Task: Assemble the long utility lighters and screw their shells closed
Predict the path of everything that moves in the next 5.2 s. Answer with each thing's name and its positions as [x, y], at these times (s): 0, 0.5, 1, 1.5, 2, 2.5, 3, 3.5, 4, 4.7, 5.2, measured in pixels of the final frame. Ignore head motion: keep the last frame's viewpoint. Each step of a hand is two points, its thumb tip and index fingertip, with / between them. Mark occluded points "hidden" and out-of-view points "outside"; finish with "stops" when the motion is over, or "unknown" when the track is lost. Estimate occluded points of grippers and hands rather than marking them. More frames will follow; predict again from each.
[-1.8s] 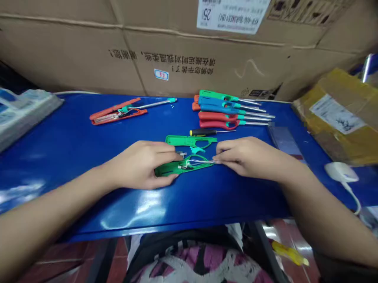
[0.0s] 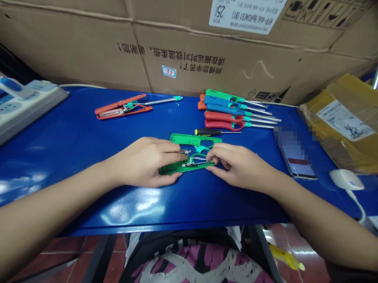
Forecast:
left hand: [179, 172]/[187, 161] [180, 171]/[188, 160] [184, 171]/[188, 161] [184, 170]/[188, 163] [185, 165]/[189, 163] [184, 164]/[191, 160] [184, 164]/[190, 162] [183, 160]/[190, 157] stops
right hand: [210, 167]/[210, 165] [215, 171]/[213, 171] [215, 164]/[210, 163] [209, 163]/[210, 165] [210, 164]/[211, 166] [210, 167]/[210, 170] [211, 174]/[206, 172] [216, 167]/[212, 164] [219, 166]/[216, 166] [220, 164]/[217, 171] [221, 166]/[221, 174]

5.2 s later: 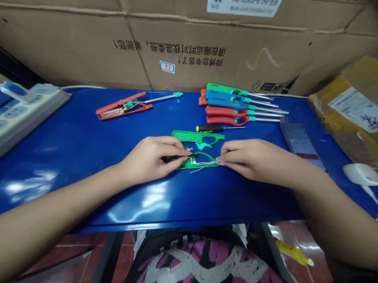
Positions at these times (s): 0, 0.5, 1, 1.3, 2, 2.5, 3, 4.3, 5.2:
teal plastic trigger: [203, 145] [203, 145] [203, 145] [203, 145] [203, 145] [203, 145] [203, 145] [203, 149] [205, 155]
right hand: [224, 162]/[224, 171] [222, 163]/[222, 169] [220, 165]/[210, 161] [215, 167]/[212, 166] [209, 167]/[205, 163] [208, 166]/[206, 165] [207, 165]/[209, 167] [210, 153]/[204, 147] [205, 158]/[207, 159]

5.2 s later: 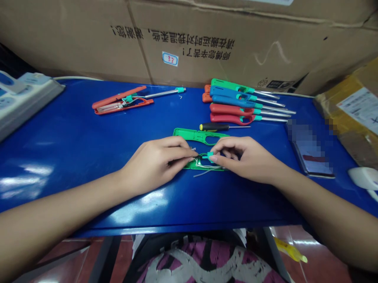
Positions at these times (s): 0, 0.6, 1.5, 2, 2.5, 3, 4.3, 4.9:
teal plastic trigger: [209, 156] [207, 160] [207, 161] [206, 162] [202, 162] [200, 162] [203, 161] [203, 161]
left hand: [191, 160]/[199, 156] [194, 159]/[202, 157] [192, 159]/[201, 158] [193, 159]/[201, 158] [190, 160]/[197, 158] [188, 162]/[197, 160] [191, 174]/[197, 162] [192, 175]/[196, 163]
right hand: [210, 158]/[212, 160] [208, 159]/[206, 160] [205, 159]/[204, 160] [205, 160]/[204, 160] [206, 159]/[203, 158] [210, 166]/[208, 168] [214, 161]/[214, 163] [212, 167]/[214, 167]

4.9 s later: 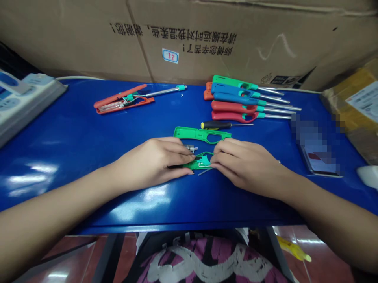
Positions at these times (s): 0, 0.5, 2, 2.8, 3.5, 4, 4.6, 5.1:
green lighter shell half with igniter wires: [193, 164] [194, 165] [197, 159] [199, 158] [197, 157] stops
left hand: [193, 174]/[197, 162] [194, 173]/[198, 163] [190, 168]/[204, 158] [191, 168]/[204, 159] [192, 166]/[198, 156] [187, 166]/[196, 156] [190, 168]/[203, 162] [190, 170]/[203, 166]
right hand: [213, 166]/[215, 165] [214, 165]/[215, 166] [232, 158]/[229, 162] [228, 160]/[226, 163] [223, 161]/[217, 159] [224, 160]/[218, 164] [225, 161]/[219, 166] [225, 164]/[222, 168]

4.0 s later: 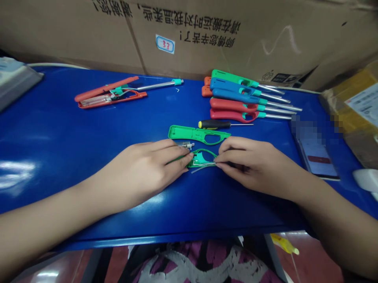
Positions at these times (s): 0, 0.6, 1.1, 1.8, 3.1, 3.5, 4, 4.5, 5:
teal plastic trigger: [199, 158] [201, 159] [212, 162] stops
left hand: [183, 171]/[192, 159] [186, 173]/[200, 166] [186, 176]/[200, 171] [187, 172]/[194, 169] [185, 171]/[195, 164] [189, 171]/[194, 154] [191, 169]/[195, 157] [178, 146]/[176, 140] [177, 147]/[178, 145]
right hand: [223, 164]/[217, 168] [224, 166]/[218, 170] [224, 169]/[221, 173] [234, 158]/[224, 162] [230, 161]/[229, 167] [227, 162]/[227, 168] [228, 159]/[231, 168] [236, 159]/[236, 165] [236, 161]/[236, 165]

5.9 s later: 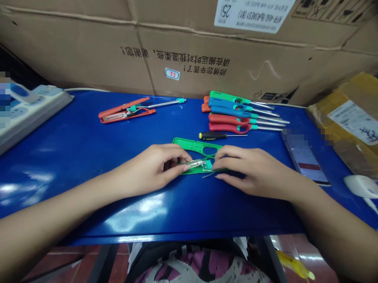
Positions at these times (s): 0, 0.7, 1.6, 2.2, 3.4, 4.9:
right hand: [221, 176]/[214, 172] [217, 166]/[211, 165] [219, 166]/[213, 166] [220, 167]/[214, 168] [216, 167]/[214, 170] [215, 166]/[213, 169]

